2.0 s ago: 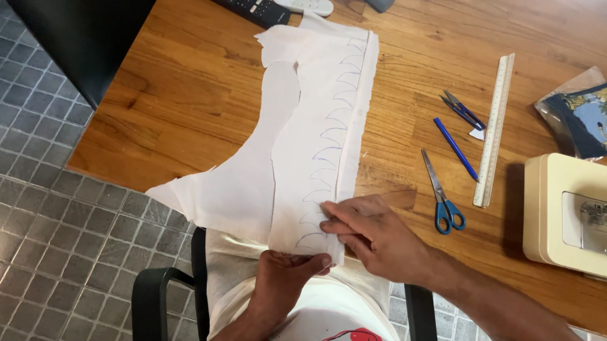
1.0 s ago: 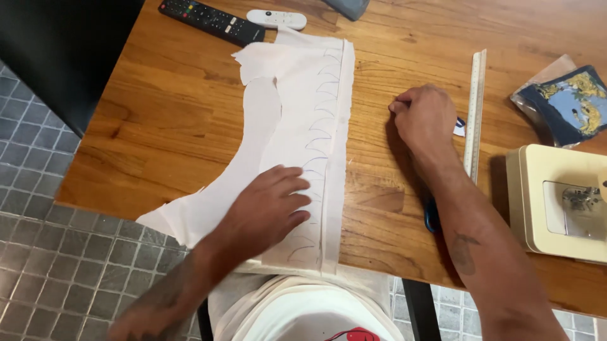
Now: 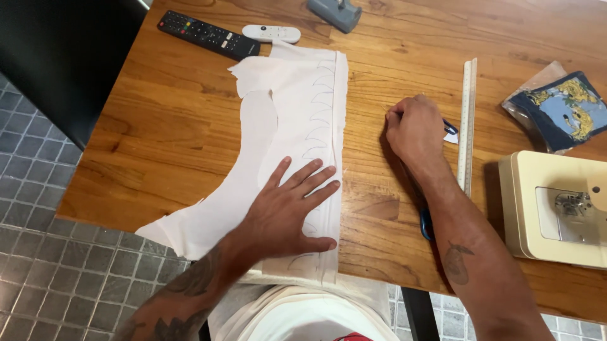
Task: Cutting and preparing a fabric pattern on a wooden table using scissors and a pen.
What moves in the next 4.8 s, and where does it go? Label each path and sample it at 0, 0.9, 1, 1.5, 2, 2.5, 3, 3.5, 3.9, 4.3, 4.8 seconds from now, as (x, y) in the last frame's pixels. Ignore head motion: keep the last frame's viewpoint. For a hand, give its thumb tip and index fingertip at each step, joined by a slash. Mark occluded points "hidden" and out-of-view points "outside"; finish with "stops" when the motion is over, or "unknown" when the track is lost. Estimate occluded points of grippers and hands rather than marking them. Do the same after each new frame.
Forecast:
left hand: (333, 244)/(339, 182) (337, 249)/(323, 150) (336, 251)/(323, 151) (337, 251)/(323, 151) (337, 250)/(323, 151) (332, 197)/(322, 151) (331, 197)/(321, 147) (331, 203)/(321, 147) (333, 210)/(322, 147) (335, 210)/(328, 144) (340, 188)/(342, 127)
right hand: (391, 114)/(393, 116) (335, 170)/(335, 175) (336, 169)/(335, 174) (337, 165)/(331, 174) (335, 176)/(326, 181) (329, 174)/(330, 179) (328, 175)/(331, 180) (329, 178)/(323, 184) (327, 180)/(325, 184) (331, 176)/(336, 168) (336, 181)/(342, 163)

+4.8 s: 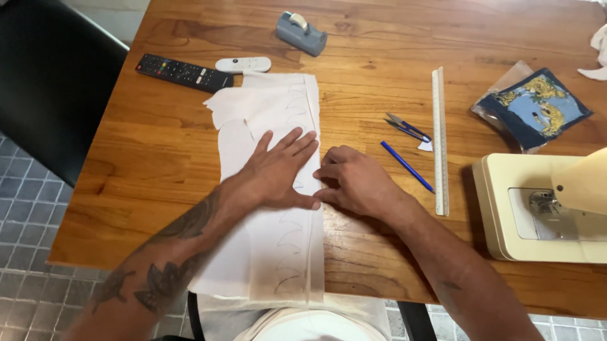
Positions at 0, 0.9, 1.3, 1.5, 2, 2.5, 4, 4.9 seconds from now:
white fabric with blue pen markings: (270, 189) (270, 189) (270, 189) (270, 189) (270, 189) (270, 189) (270, 189) (282, 181)
left hand: (319, 206)/(317, 145) (314, 167)/(317, 122) (316, 160)/(318, 114) (319, 162)/(314, 96) (317, 162)/(305, 85) (318, 161)/(309, 88) (316, 159)/(313, 89) (309, 101)/(313, 90)
right hand: (317, 199)/(321, 180) (404, 103)/(415, 107) (363, 99)/(363, 100) (319, 110)/(316, 109) (316, 114)/(316, 113) (317, 119)/(317, 122) (333, 115)/(332, 108) (579, 103)/(579, 111)

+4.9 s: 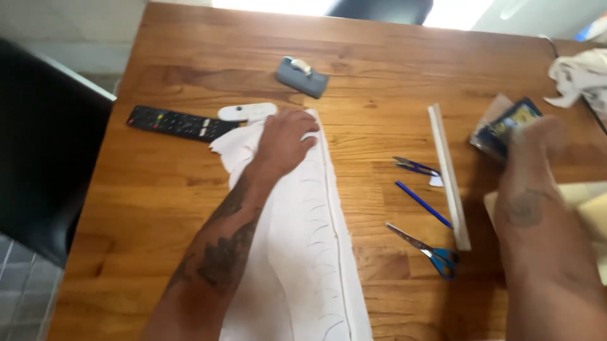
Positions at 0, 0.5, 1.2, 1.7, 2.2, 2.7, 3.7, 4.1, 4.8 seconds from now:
white fabric with blue pen markings: (292, 223) (293, 216) (298, 223) (298, 210) (293, 215) (297, 215) (298, 209) stops
blue patch with yellow tiger design: (512, 125) (532, 121) (582, 149) stops
left hand: (315, 140)/(318, 128) (319, 125)/(315, 112) (302, 106)/(300, 106) (311, 122)/(307, 112) (310, 115)/(306, 102) (321, 114)/(316, 99) (319, 102)/(315, 98) (319, 98)/(320, 82) (324, 103)/(326, 97)
right hand: (548, 122)/(548, 129) (534, 129)/(562, 127) (337, 141)/(341, 138) (331, 130)/(335, 132) (328, 119)/(330, 115) (324, 116)/(323, 104) (324, 117)/(323, 115) (323, 117)/(326, 113) (330, 106)/(331, 106)

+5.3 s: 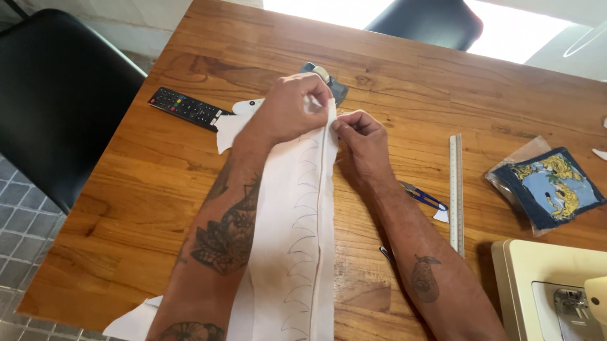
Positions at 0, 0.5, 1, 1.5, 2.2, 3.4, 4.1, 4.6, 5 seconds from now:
white fabric with blue pen markings: (286, 216) (285, 219) (283, 228) (284, 231) (283, 229) (286, 226) (286, 225) (287, 220) (289, 221)
small white remote: (252, 107) (252, 107) (252, 107) (252, 107) (252, 107) (252, 107) (264, 100) stops
left hand: (330, 116)/(323, 107) (332, 113)/(337, 103) (317, 170)/(320, 160) (339, 198)/(319, 147) (329, 187)/(324, 151) (331, 170)/(332, 136) (331, 174)/(330, 118) (325, 134)/(327, 113) (334, 122)/(329, 118)
right hand: (332, 123)/(337, 120) (325, 130)/(331, 124) (329, 136)/(335, 128) (318, 145)/(331, 143) (326, 138)/(330, 138) (351, 131)/(346, 127) (326, 147)/(326, 127) (328, 144)/(339, 114) (328, 140)/(336, 119)

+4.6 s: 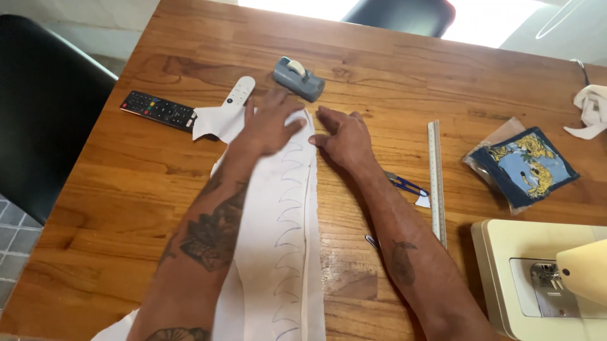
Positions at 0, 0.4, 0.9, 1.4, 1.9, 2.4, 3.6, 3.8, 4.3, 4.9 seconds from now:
white fabric with blue pen markings: (273, 216) (275, 217) (277, 216) (277, 215) (275, 215) (272, 214) (260, 219) (262, 217) (264, 218) (273, 218)
left hand: (305, 127)/(306, 106) (313, 115)/(308, 111) (314, 115)/(313, 99) (308, 115)/(308, 106) (308, 124)/(310, 112) (312, 122)/(304, 117) (255, 113)/(244, 109) (254, 112)/(250, 114) (306, 183)/(306, 150) (312, 128)/(315, 111)
right hand: (308, 138)/(318, 107) (308, 134)/(315, 112) (315, 121)/(319, 118) (312, 123)/(321, 128) (313, 122)/(325, 125) (313, 121)/(321, 118) (306, 127)/(314, 132) (307, 126)/(316, 131) (311, 124)/(320, 124) (318, 126)/(319, 122)

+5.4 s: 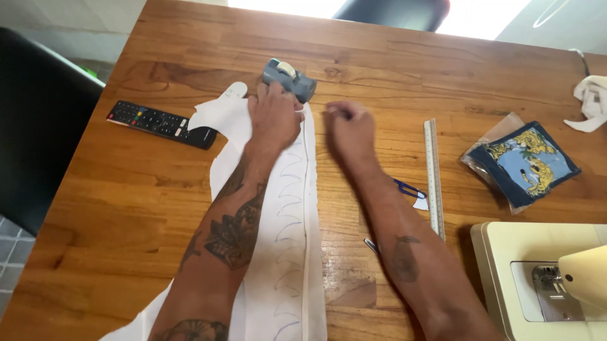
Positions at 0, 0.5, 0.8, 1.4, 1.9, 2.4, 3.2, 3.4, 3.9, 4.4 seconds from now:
left hand: (303, 116)/(297, 110) (303, 113)/(299, 99) (305, 110)/(301, 93) (304, 107)/(303, 87) (309, 102)/(306, 92) (310, 103)/(309, 85) (309, 104)/(311, 86) (309, 108)/(312, 86) (309, 104)/(308, 80) (301, 96)/(299, 70)
right hand: (331, 110)/(326, 107) (339, 138)/(340, 137) (319, 126)/(320, 124) (310, 119)/(315, 120) (311, 122)/(316, 122) (311, 124)/(316, 127) (316, 118)/(318, 122) (318, 117)/(321, 119) (309, 114)/(326, 109) (316, 127)/(319, 134)

